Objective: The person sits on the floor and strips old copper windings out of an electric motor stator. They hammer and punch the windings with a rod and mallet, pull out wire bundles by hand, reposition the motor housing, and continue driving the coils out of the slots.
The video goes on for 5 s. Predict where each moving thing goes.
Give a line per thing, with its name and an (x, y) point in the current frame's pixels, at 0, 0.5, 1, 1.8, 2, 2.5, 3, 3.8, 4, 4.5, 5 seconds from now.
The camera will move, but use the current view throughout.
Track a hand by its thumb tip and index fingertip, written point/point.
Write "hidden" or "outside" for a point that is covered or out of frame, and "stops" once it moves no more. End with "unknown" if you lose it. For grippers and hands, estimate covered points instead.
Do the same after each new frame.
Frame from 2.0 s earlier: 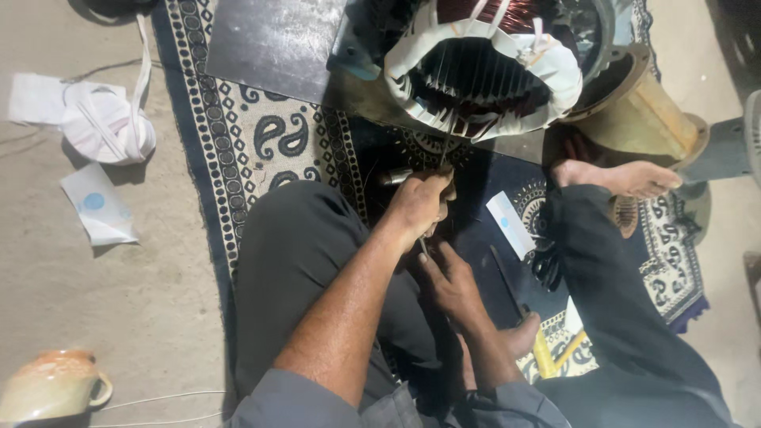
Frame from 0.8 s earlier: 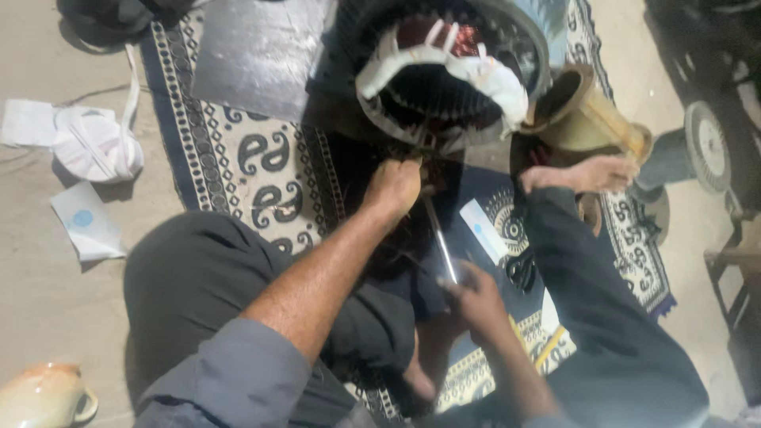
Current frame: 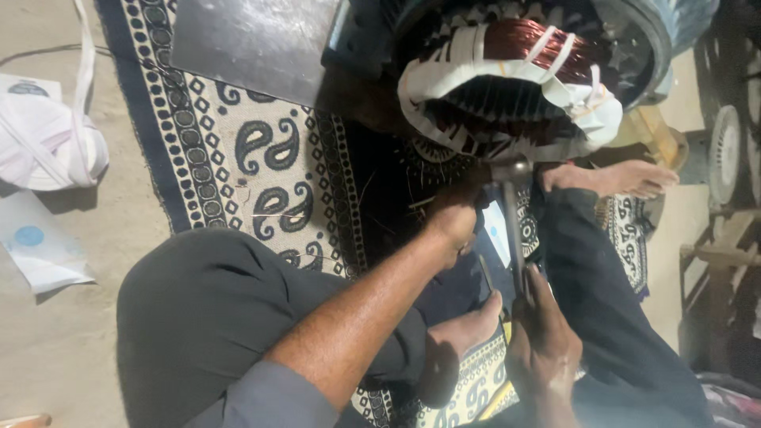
metal-shafted hammer: (514, 232) (521, 158) (537, 150) (554, 139) (552, 137) (528, 147) (525, 144) (531, 143) (544, 140) (549, 135) (506, 145)
thin steel punch rod: (482, 170) hidden hidden (498, 158) (505, 156) (497, 165) (501, 165) (512, 161) (512, 164) (518, 161) (512, 171)
left hand: (475, 174)/(485, 205) (500, 155)/(501, 171) (502, 145)/(504, 172) (492, 153)/(508, 192) (499, 160)/(519, 198) (490, 172)/(506, 212) (494, 173)/(507, 209) (502, 169)/(517, 205) (502, 174)/(518, 204) (507, 173)/(520, 206) (506, 164)/(526, 199)
right hand: (519, 304)/(537, 266) (530, 201)/(530, 178) (531, 183)/(541, 181) (564, 201)/(548, 153) (559, 194)/(543, 156) (545, 197)/(541, 168) (536, 198)/(535, 171) (544, 203)/(534, 179) (554, 212)/(540, 180) (560, 204)/(555, 171) (534, 213)/(531, 181)

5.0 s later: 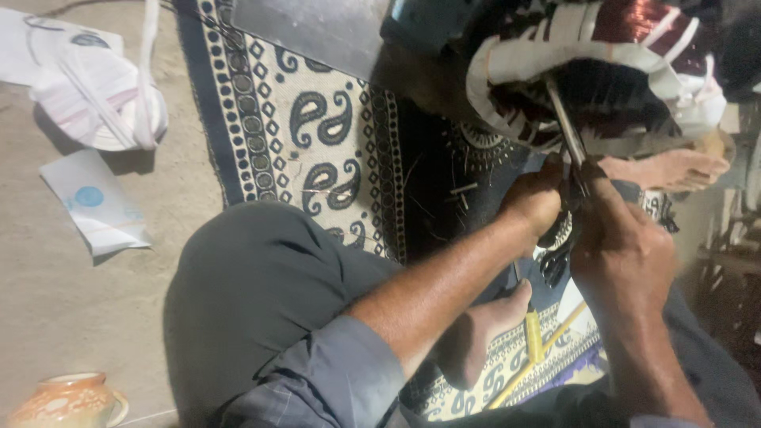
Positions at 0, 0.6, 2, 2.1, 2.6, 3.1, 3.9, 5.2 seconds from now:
metal-shafted hammer: (568, 133) (607, 136) (585, 136) (588, 131) (597, 125) (644, 146) (595, 135) (604, 140)
thin steel punch rod: (559, 160) (569, 155) (577, 166) (579, 161) (582, 163) (585, 164) (574, 172) (579, 173)
left hand: (555, 153)/(569, 191) (553, 165)/(564, 205) (566, 189)/(580, 216) (567, 180)/(574, 219) (575, 201)/(582, 220) (582, 203)/(588, 223) (574, 219)/(579, 228) (570, 219)/(579, 236)
right hand: (590, 206)/(591, 173) (614, 202)/(618, 152) (595, 208)/(605, 174) (600, 208)/(609, 167) (604, 199)/(618, 170) (664, 172)/(652, 142) (618, 231)/(622, 170) (620, 210)/(629, 170)

